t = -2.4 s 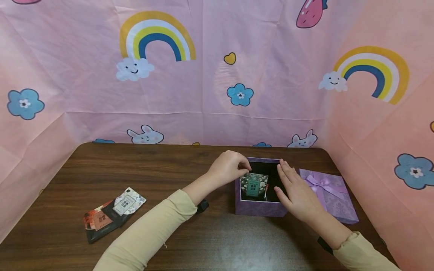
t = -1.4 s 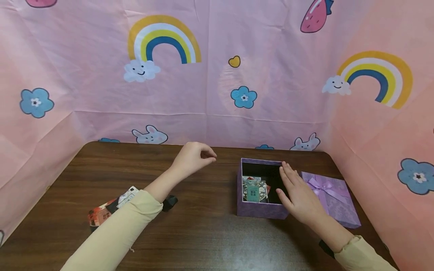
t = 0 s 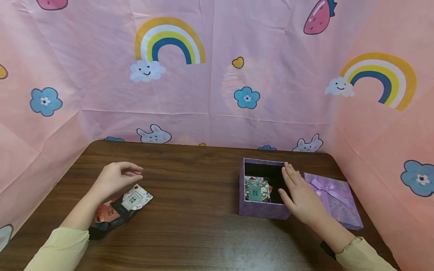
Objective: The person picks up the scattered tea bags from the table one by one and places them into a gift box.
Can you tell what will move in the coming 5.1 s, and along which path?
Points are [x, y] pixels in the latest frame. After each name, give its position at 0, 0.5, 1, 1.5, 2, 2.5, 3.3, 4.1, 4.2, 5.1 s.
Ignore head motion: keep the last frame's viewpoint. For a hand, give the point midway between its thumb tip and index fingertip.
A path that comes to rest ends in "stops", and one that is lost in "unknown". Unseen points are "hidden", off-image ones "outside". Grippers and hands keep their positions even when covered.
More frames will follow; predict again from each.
white patterned tea bag: [134, 201] [134, 201] [135, 200] [135, 199] [134, 200] [135, 194] [140, 185] [163, 176] [167, 174] [214, 162]
left hand: [137, 174] [128, 183] [130, 188] [133, 193] [132, 194] [134, 189] [140, 172] [154, 163] [158, 161] [205, 148]

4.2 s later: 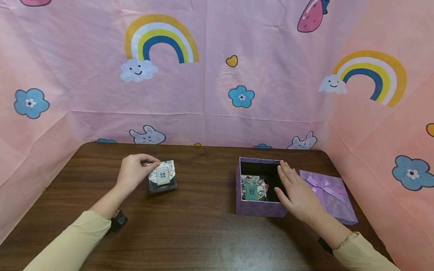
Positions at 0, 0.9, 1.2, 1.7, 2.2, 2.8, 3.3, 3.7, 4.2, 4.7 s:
white patterned tea bag: [162, 176] [209, 162] [228, 159] [254, 166] [255, 178] [254, 184] [254, 187] [253, 191] stops
left hand: [153, 162] [200, 148] [218, 145] [245, 151] [249, 162] [250, 171] [249, 174] [249, 174] [244, 172] [222, 171]

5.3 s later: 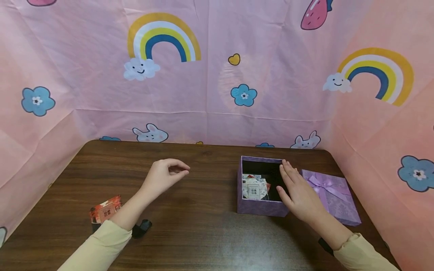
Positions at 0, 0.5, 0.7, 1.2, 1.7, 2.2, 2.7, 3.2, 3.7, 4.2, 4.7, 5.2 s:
red and black tea bag: [106, 212] [106, 212] [106, 212] [106, 212] [106, 212] [106, 212] [106, 215] [107, 214] [108, 212] [112, 204] [120, 195] [132, 188]
left hand: [182, 171] [154, 173] [143, 173] [117, 181] [102, 191] [99, 200] [101, 208] [103, 209] [106, 209] [109, 199] [118, 187] [128, 178]

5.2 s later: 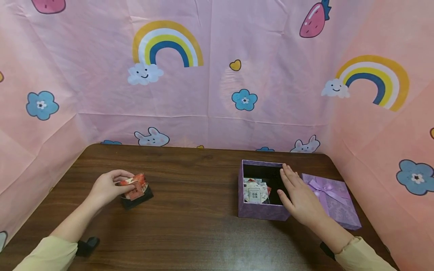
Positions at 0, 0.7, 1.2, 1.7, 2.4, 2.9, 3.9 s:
red and black tea bag: [136, 190] [165, 180] [187, 172] [215, 166] [247, 168] [259, 169] [259, 190]
left hand: [129, 182] [155, 168] [178, 160] [205, 153] [239, 155] [252, 156] [254, 178]

